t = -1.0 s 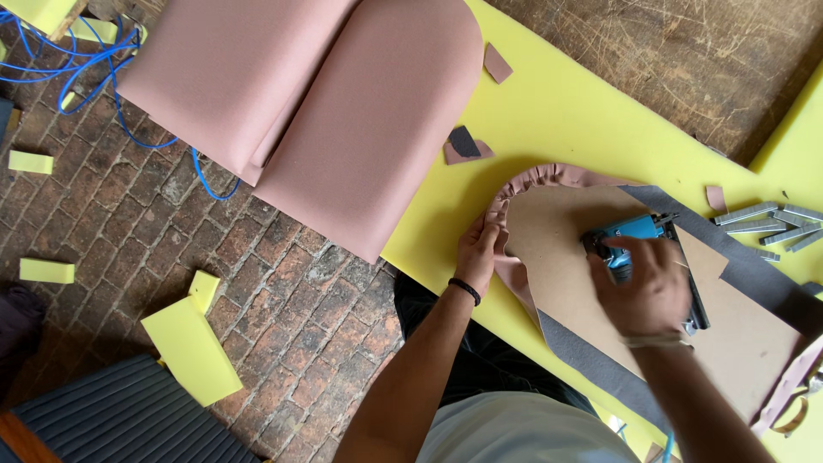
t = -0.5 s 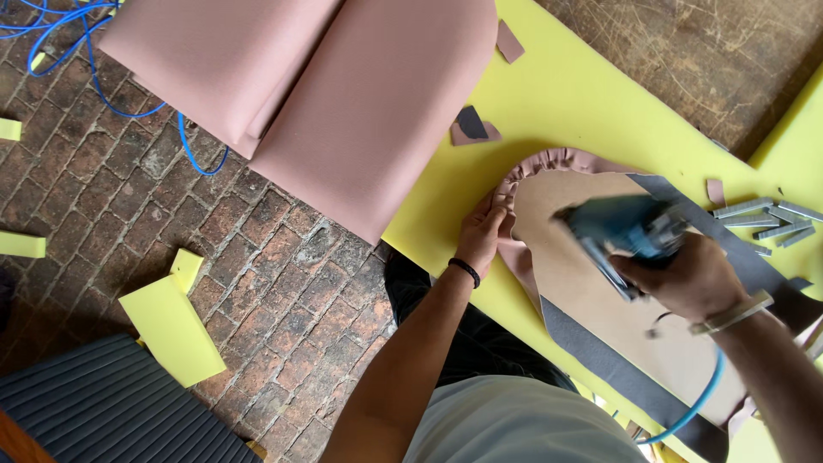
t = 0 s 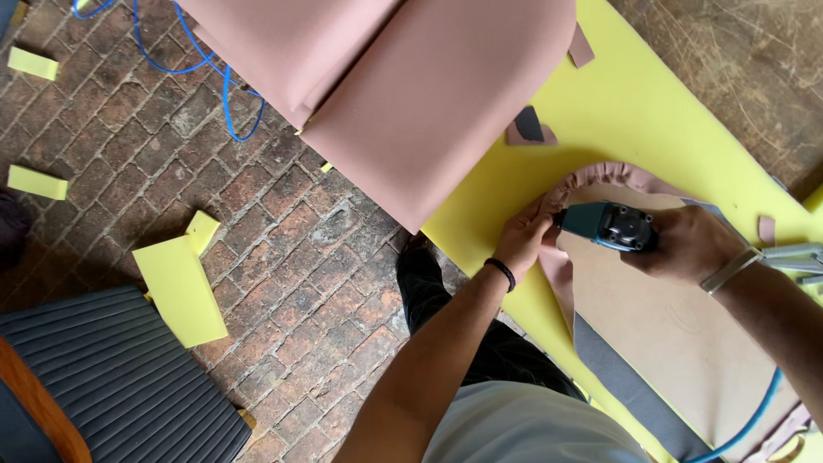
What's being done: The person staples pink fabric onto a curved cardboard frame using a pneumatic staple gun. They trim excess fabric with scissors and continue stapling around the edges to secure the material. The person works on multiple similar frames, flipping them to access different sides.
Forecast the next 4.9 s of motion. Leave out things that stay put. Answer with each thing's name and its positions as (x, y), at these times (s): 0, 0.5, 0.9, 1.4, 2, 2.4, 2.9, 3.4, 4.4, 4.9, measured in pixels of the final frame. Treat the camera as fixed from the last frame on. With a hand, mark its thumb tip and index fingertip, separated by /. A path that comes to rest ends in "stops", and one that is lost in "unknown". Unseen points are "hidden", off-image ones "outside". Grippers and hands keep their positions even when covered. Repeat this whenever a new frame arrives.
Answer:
blue pneumatic staple gun: (615, 228) (669, 234) (667, 280) (667, 280) (667, 280) (667, 280) (652, 299) (529, 322) (520, 351) (523, 332)
arched board panel with pink fabric edging: (675, 315) (671, 325) (676, 327) (664, 328) (660, 339) (667, 347) (661, 356) (648, 348) stops
left hand: (550, 216)/(557, 194) (520, 204)/(544, 201) (506, 204)/(537, 202) (504, 241)/(504, 229) (517, 251)/(516, 243) (520, 249)/(543, 234) (519, 269)/(529, 245) (518, 272)/(527, 251) (518, 268)/(526, 250) (523, 266)/(528, 251)
right hand: (627, 247)/(615, 223) (661, 258)/(686, 226) (555, 254)/(576, 245) (535, 250)/(543, 251) (531, 253)/(534, 246) (531, 252)/(534, 249) (589, 296)/(646, 275) (483, 335)/(497, 331) (474, 350)/(484, 354) (480, 339)/(488, 341)

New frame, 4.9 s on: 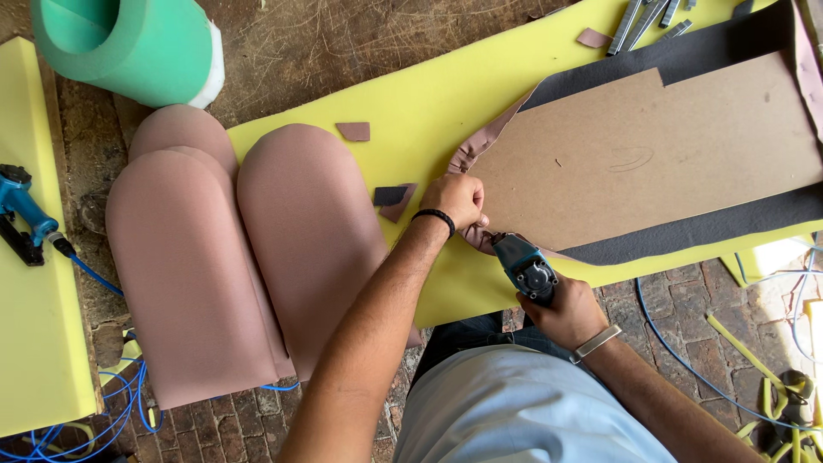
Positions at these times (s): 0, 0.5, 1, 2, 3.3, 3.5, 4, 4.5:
blue pneumatic staple gun: (527, 269) (703, 272) outside outside stops
arched board panel with pink fabric edging: (630, 157) (612, 168) (539, 168) (526, 174) (530, 177) (531, 175) (528, 186) (575, 174)
large metal scissors: (760, 97) (760, 97) (760, 97) outside outside outside outside outside
left hand: (486, 223)/(474, 213) (457, 202)/(424, 185) (488, 189)/(482, 177) (689, 239)/(682, 250) (676, 256)/(668, 264) (678, 256)/(672, 264) (673, 279)/(663, 287) (726, 209)/(708, 209)
right hand: (524, 300)/(533, 292) (656, 300)/(673, 315) outside (753, 289)/(746, 304) (730, 364)/(733, 391) (722, 368)/(733, 399) (787, 313)/(780, 343) (728, 315)/(717, 343)

